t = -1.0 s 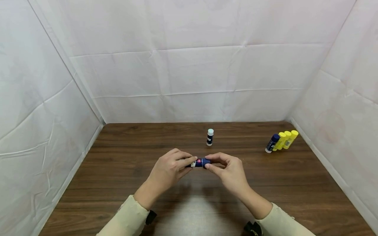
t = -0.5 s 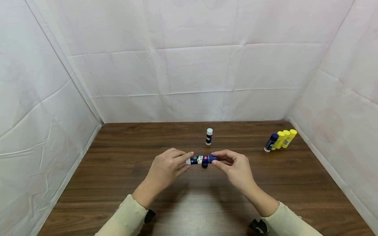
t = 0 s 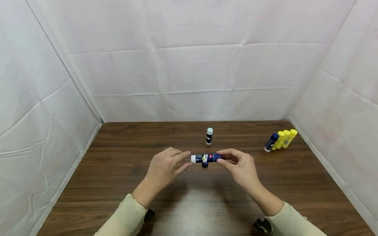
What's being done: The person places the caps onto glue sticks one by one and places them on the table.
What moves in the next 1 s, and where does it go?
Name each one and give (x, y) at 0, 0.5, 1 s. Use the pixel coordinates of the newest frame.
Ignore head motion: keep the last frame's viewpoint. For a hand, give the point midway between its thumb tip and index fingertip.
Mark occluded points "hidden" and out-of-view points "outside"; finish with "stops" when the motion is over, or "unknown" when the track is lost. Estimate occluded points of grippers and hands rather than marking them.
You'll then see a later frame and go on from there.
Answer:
navy glue stick with cap: (206, 158) (218, 156) (234, 154)
right hand: (218, 155) (228, 153) (242, 149)

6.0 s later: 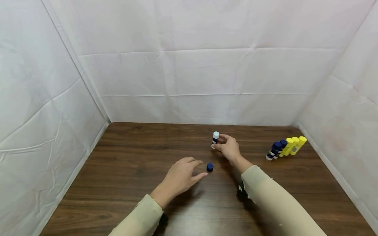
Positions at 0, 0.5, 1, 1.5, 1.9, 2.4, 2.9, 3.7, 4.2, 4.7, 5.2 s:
navy and white glue stick: (215, 140) (214, 140) (214, 140) (214, 140) (215, 140) (215, 140) (217, 139) (222, 141) (224, 143) (229, 144) (230, 146)
left hand: (206, 167) (206, 168) (206, 168) (208, 168) (210, 166) (213, 164) (216, 165) (214, 166) (213, 167) (215, 165) (212, 162)
right hand: (216, 138) (214, 138) (214, 139) (214, 138) (214, 139) (215, 138) (217, 138) (221, 140) (224, 143) (228, 144) (228, 145)

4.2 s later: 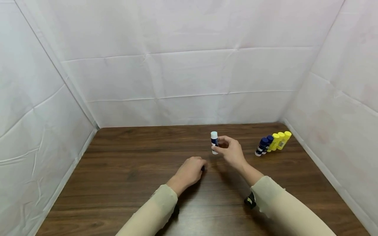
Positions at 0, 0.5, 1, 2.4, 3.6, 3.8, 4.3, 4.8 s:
navy and white glue stick: (214, 142) (219, 143) (220, 145) (214, 158) (208, 163) (207, 165) stops
navy glue stick cap: (203, 168) (202, 165) (199, 162) (192, 161) (194, 162) stops
left hand: (205, 166) (206, 165) (203, 162) (194, 160) (195, 162) stops
right hand: (214, 142) (218, 143) (218, 144) (214, 159) (209, 163) stops

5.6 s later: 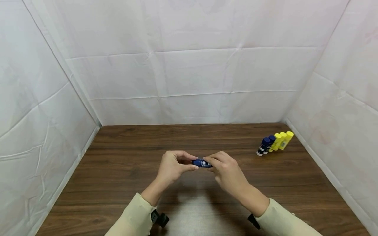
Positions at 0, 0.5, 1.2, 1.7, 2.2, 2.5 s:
navy and white glue stick: (206, 163) (207, 160) (209, 163) (222, 168) (237, 163) (248, 157)
navy glue stick cap: (197, 163) (197, 159) (202, 159) (221, 158) (240, 154) (253, 152)
left hand: (199, 161) (199, 158) (204, 158) (198, 159) (191, 156) (185, 155)
right hand: (207, 162) (207, 160) (203, 159) (219, 158) (238, 154) (249, 151)

